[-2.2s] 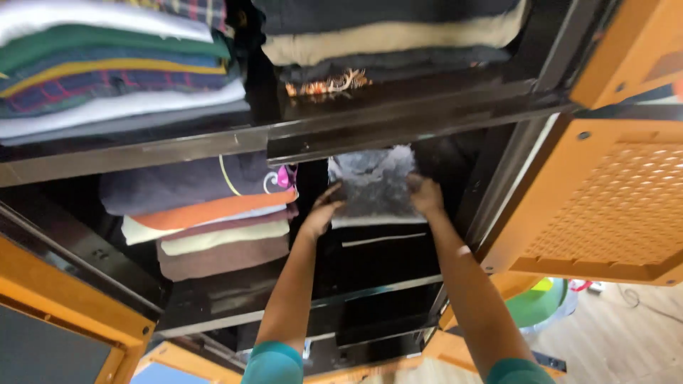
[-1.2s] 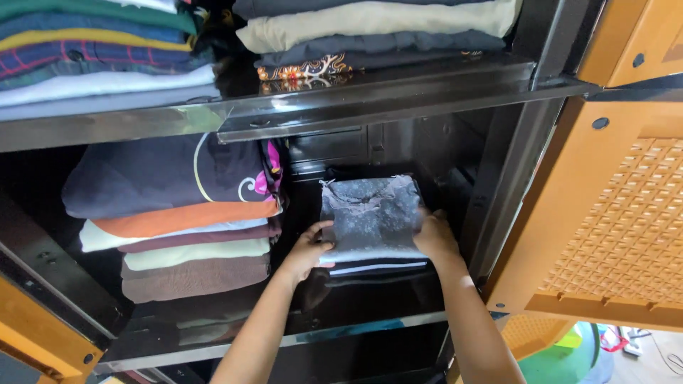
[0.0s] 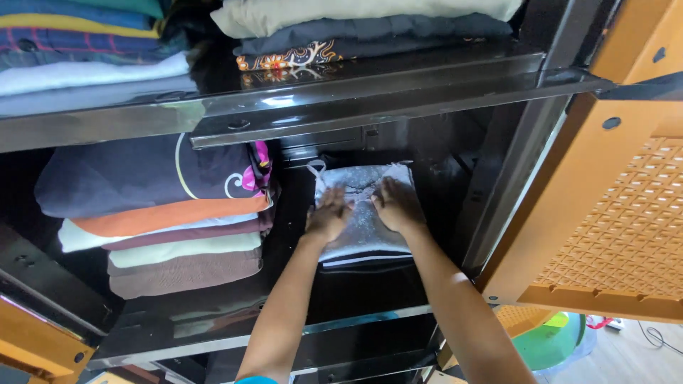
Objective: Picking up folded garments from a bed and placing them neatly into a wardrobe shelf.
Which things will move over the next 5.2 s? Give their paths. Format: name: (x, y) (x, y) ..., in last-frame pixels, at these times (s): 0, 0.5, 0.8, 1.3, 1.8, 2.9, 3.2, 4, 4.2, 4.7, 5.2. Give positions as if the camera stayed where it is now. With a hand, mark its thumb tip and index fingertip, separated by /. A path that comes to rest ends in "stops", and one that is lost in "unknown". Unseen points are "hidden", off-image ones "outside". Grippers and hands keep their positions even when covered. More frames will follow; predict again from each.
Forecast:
left hand: (351, 204)/(343, 189) (365, 256)/(373, 224) (363, 247)/(373, 224) (379, 269)/(355, 236) (355, 247)/(367, 223) outside unknown
right hand: (374, 196)/(383, 184) (380, 251)/(375, 220) (390, 255)/(381, 229) (378, 261)/(385, 226) (392, 256)/(375, 225) outside unknown

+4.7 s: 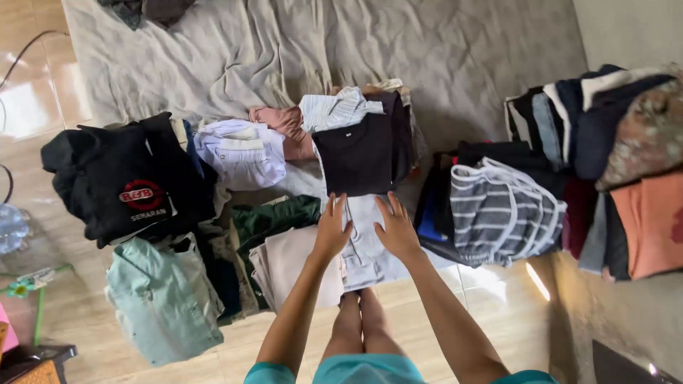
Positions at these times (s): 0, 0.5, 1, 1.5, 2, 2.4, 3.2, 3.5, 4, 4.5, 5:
folded black top: (355, 156) (357, 158) (354, 160) (354, 182) (326, 208) (254, 252) outside outside outside outside outside
left hand: (350, 224)/(346, 194) (347, 172)/(326, 163) (339, 175)/(313, 153) (337, 199)/(334, 171) (321, 232)/(320, 198) (236, 300)/(210, 271) outside outside outside outside outside
right hand: (376, 225)/(375, 199) (365, 175)/(373, 149) (370, 181)/(382, 155) (364, 198)/(376, 171) (348, 219)/(356, 201) (291, 243)/(310, 196) outside outside outside outside outside

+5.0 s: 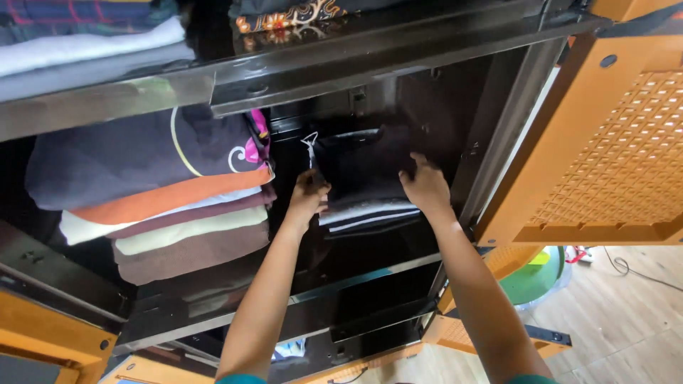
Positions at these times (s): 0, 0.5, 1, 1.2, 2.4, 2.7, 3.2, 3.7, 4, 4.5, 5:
left hand: (332, 184)/(315, 172) (340, 195)/(320, 179) (331, 169)/(314, 145) (380, 170)/(373, 151) (361, 199)/(366, 184) (366, 156)/(362, 149) (371, 156)/(359, 152) outside outside unknown
right hand: (402, 171)/(412, 154) (410, 179)/(414, 162) (397, 168)/(404, 141) (361, 186)/(362, 168) (385, 201)/(371, 172) (370, 170)/(370, 146) (373, 167)/(378, 153) outside outside unknown

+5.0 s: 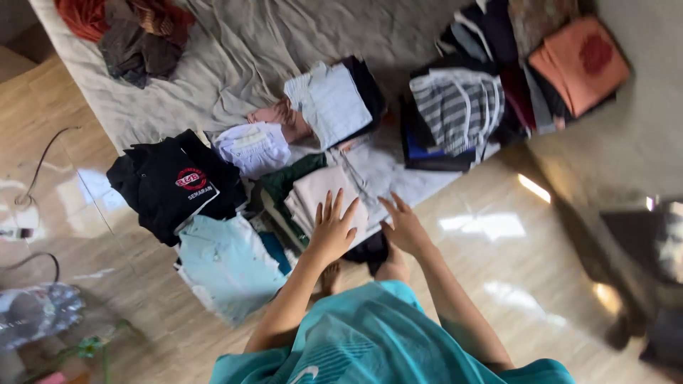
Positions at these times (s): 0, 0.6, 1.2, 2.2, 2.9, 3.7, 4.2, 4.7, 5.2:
light blue striped collared shirt: (328, 103) (328, 103) (327, 100) (330, 98) (333, 105) (345, 132) (348, 132) (357, 135) (356, 121)
clothes stack with dark purple top: (365, 91) (365, 91) (365, 91) (365, 91) (367, 95) (383, 119) (378, 116) stops
left hand: (355, 227)/(357, 197) (359, 141)/(349, 124) (316, 117)/(313, 125) (321, 108)/(316, 114) (313, 94)/(312, 112) (330, 140)/(318, 147) (335, 148)/(325, 155) (352, 141)/(335, 152) (354, 124)/(317, 114)
right hand: (382, 221)/(378, 194) (373, 130)/(365, 112) (346, 113)/(348, 94) (359, 102)/(365, 95) (360, 72)/(365, 80) (365, 150)/(375, 134) (376, 145)/(386, 141) (390, 157)/(400, 155) (381, 119)/(389, 107)

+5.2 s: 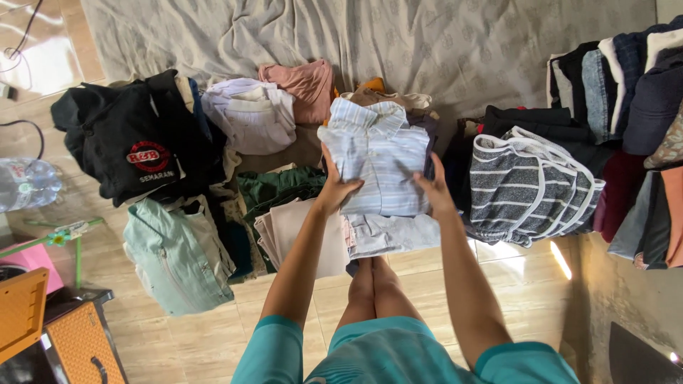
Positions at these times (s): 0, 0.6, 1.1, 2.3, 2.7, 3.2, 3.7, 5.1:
light blue striped collared shirt: (378, 160) (268, 257) outside outside outside outside outside outside
left hand: (368, 180)/(324, 141) (255, 284)/(230, 243) outside outside outside outside outside outside
right hand: (411, 176)/(431, 157) (329, 235)/(326, 220) outside outside outside outside outside outside

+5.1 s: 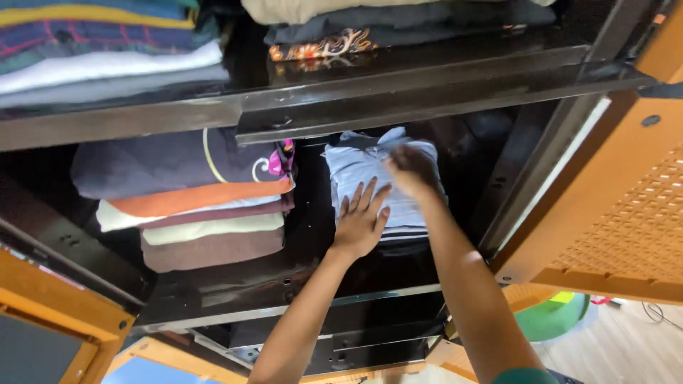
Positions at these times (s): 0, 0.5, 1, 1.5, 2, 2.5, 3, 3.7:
light blue striped collared shirt: (382, 183) (387, 187) (394, 192) (387, 186) stops
left hand: (388, 209)/(389, 191) (382, 151)/(373, 146) (356, 159)/(343, 159) (361, 164)/(349, 163) (362, 193)/(347, 181) (367, 238)/(372, 191) (366, 209)/(380, 189) (384, 194)/(371, 176)
right hand: (386, 161)/(398, 154) (375, 167)/(382, 160) (389, 162)/(400, 167) (414, 160)/(434, 153) (423, 193)/(433, 188) (400, 236)/(387, 190) (412, 214)/(383, 194) (383, 197)/(396, 172)

